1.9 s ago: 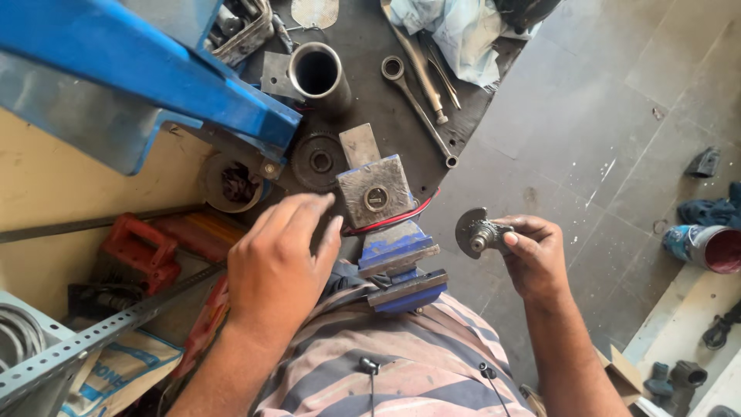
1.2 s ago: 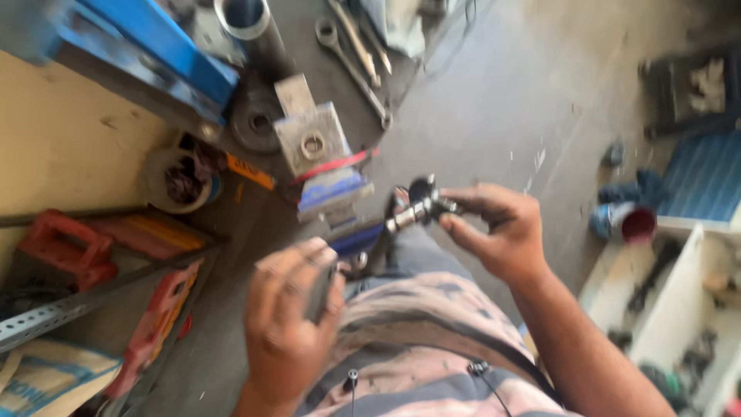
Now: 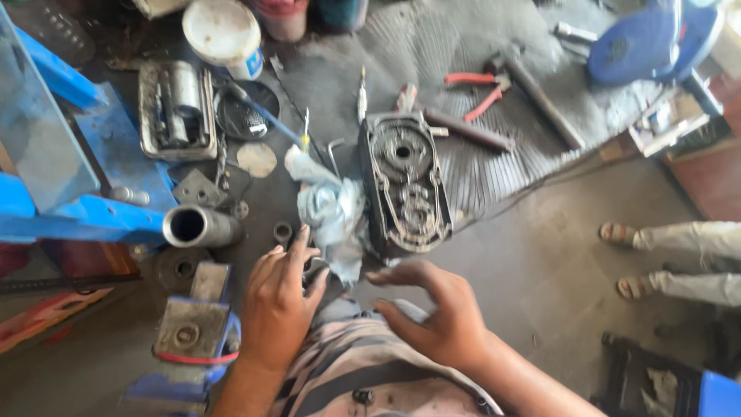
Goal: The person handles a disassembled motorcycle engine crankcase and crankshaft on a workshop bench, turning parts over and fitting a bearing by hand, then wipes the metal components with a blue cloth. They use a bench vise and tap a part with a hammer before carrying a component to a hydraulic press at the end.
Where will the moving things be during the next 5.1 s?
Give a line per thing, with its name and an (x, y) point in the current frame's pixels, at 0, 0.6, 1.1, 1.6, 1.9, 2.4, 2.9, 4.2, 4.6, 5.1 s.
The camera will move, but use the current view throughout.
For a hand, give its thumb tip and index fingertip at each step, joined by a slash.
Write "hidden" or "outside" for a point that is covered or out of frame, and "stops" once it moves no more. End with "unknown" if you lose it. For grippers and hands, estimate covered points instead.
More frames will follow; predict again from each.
light blue cloth: (330, 214) (330, 214) (335, 158) (586, 49) (583, 62) (575, 46) (536, 116) (552, 65) (577, 62) (278, 137)
left hand: (325, 270)/(308, 228) (321, 246)/(315, 199) (317, 174)/(290, 161) (641, 93)/(652, 40) (556, 33)/outside (648, 111)/(629, 38) (568, 109)/(529, 79) (583, 107)/(636, 46) (591, 83)/(615, 46) (291, 157)/(266, 114)
right hand: (382, 307)/(391, 276) (475, 176)/(480, 157) (517, 158)/(503, 119) (604, 16)/outside (555, 58)/(528, 10) (609, 16)/outside (627, 68)/(590, 31) (576, 50)/(517, 60) (597, 96)/(513, 90) (585, 87)/(487, 69)

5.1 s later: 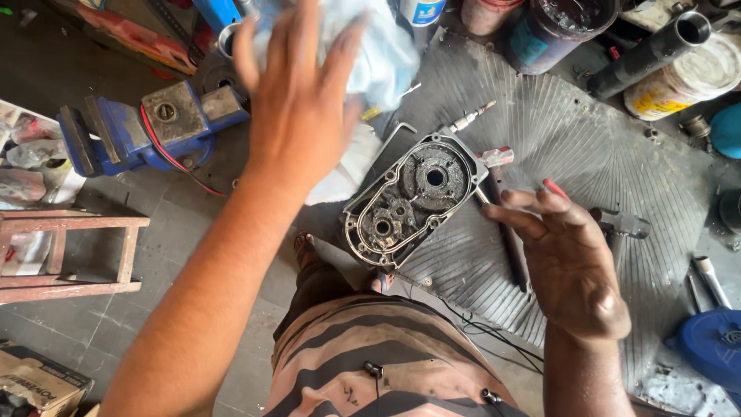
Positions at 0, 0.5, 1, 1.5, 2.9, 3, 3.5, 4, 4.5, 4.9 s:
light blue cloth: (353, 70) (333, 55) stops
metal engine crankcase: (411, 200) (411, 200) (442, 225) (429, 243) (404, 251) (406, 251) (397, 255) stops
left hand: (341, 88)/(353, 36) (351, 223)/(357, 188) (397, 301)/(393, 230) (379, 276)/(352, 253) (375, 307)/(315, 196) (371, 307)/(317, 201) (357, 311)/(326, 218) (354, 311)/(323, 218) (353, 310)/(322, 215) (360, 307)/(331, 210)
right hand: (603, 299)/(550, 198) (464, 272)/(451, 232) (461, 294)/(439, 255) (464, 292)/(461, 269) (557, 330)/(525, 203) (547, 335)/(526, 209) (492, 329)/(498, 232) (499, 332)/(490, 234) (492, 332)/(491, 230) (454, 324)/(489, 225)

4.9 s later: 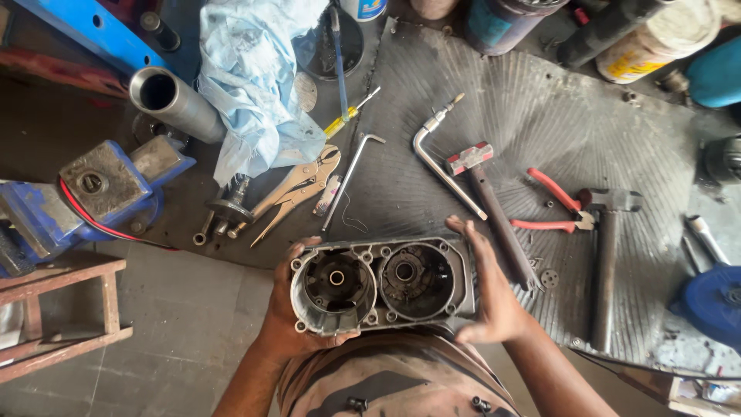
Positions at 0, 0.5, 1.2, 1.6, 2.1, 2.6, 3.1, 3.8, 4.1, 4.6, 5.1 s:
metal engine crankcase: (380, 285) (425, 302) (433, 176) (430, 183) (408, 239) (407, 255) stops
left hand: (352, 342)/(300, 244) (329, 237)/(331, 237) (342, 257)/(333, 211) (384, 193)/(356, 123) (341, 294)/(315, 247) (448, 310)/(437, 264) (457, 295)/(430, 266) (459, 311)/(429, 265) (459, 313)/(425, 265) (459, 315)/(426, 266) (379, 321)/(346, 239)
right hand: (453, 342)/(472, 227) (531, 267)/(523, 230) (503, 269)/(539, 237) (476, 214)/(550, 157) (457, 290)/(500, 228) (456, 327)/(451, 261) (453, 330)/(443, 263) (457, 334)/(440, 260) (461, 335)/(443, 261) (458, 338)/(440, 262) (546, 350)/(528, 237)

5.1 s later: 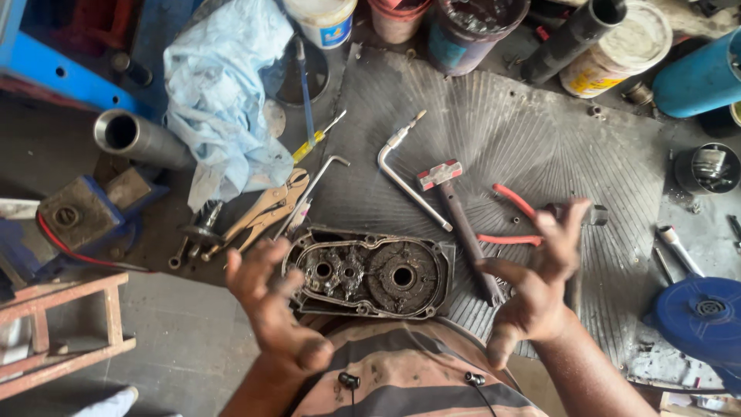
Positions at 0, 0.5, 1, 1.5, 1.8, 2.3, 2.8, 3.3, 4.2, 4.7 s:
light blue cloth: (226, 102) (226, 102) (226, 102) (226, 102) (226, 102) (252, 88) (513, 407) outside (480, 390) (465, 319)
left hand: (323, 346)/(296, 266) (279, 300)/(250, 248) (283, 300)/(255, 250) (282, 278)/(261, 245) (244, 210)/(223, 177) (229, 92)/(229, 94) outside outside outside outside/(421, 395)
right hand: (494, 369)/(480, 257) (414, 369)/(408, 279) (418, 368)/(410, 275) (501, 329)/(517, 211) (489, 321)/(517, 217) (488, 351)/(536, 259) outside/(482, 318) outside/(469, 405) (491, 408)/(496, 389) (457, 361)/(475, 341)

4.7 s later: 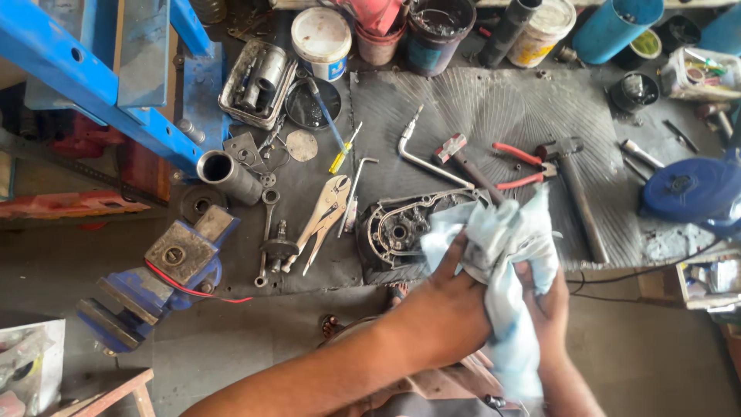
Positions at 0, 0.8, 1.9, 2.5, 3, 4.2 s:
light blue cloth: (504, 264) (513, 122) (513, 122) (513, 122) (513, 122) hidden
steel bearing ring: (173, 256) (173, 256) (173, 258) (172, 332) (165, 353) (180, 334)
steel vise handle: hidden hidden hidden (43, 362) hidden (99, 321)
left hand: (489, 315)/(510, 283) (190, 258)/(138, 233) (189, 259)/(113, 225) (198, 340)/(144, 294) (136, 372)/(110, 325) (122, 343)/(126, 296)
right hand: (518, 273)/(525, 255) (547, 150)/(577, 131) (366, 328)/(370, 315) (276, 361)/(274, 347) (195, 361)/(199, 359) (188, 341)/(189, 343)

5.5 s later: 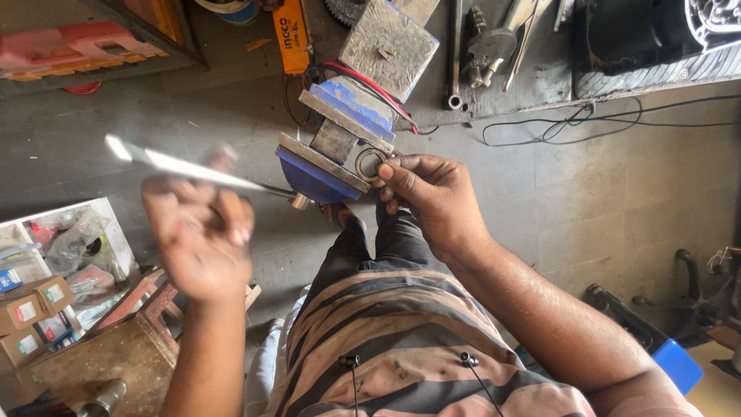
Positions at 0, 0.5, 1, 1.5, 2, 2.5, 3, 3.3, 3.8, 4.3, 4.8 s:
steel bearing ring: (370, 163) (369, 165) (367, 170) (364, 173) (360, 175) (366, 170) (367, 167) (362, 165) (363, 172) (361, 162) (366, 169)
steel vise handle: (203, 174) (340, 207) (324, 212) (272, 181) (257, 168) (266, 170) (261, 163) (248, 160) (246, 163) stops
left hand: (191, 221)/(192, 187) (382, 239)/(380, 212) (325, 182)/(347, 181) (260, 131)/(270, 148) (251, 145)/(244, 152) (256, 147)/(232, 134) (221, 106)/(222, 136) (217, 108)/(204, 129) (206, 105)/(194, 123) (179, 98)/(159, 101) (187, 108)/(191, 91)
right hand: (389, 172)/(382, 174) (386, 171)/(380, 176) (382, 177)/(376, 179) (380, 179)/(373, 184) (377, 179)/(372, 185) (401, 170)/(384, 174) (386, 169)/(376, 176) (379, 164)/(371, 173) (384, 168)/(374, 177) stops

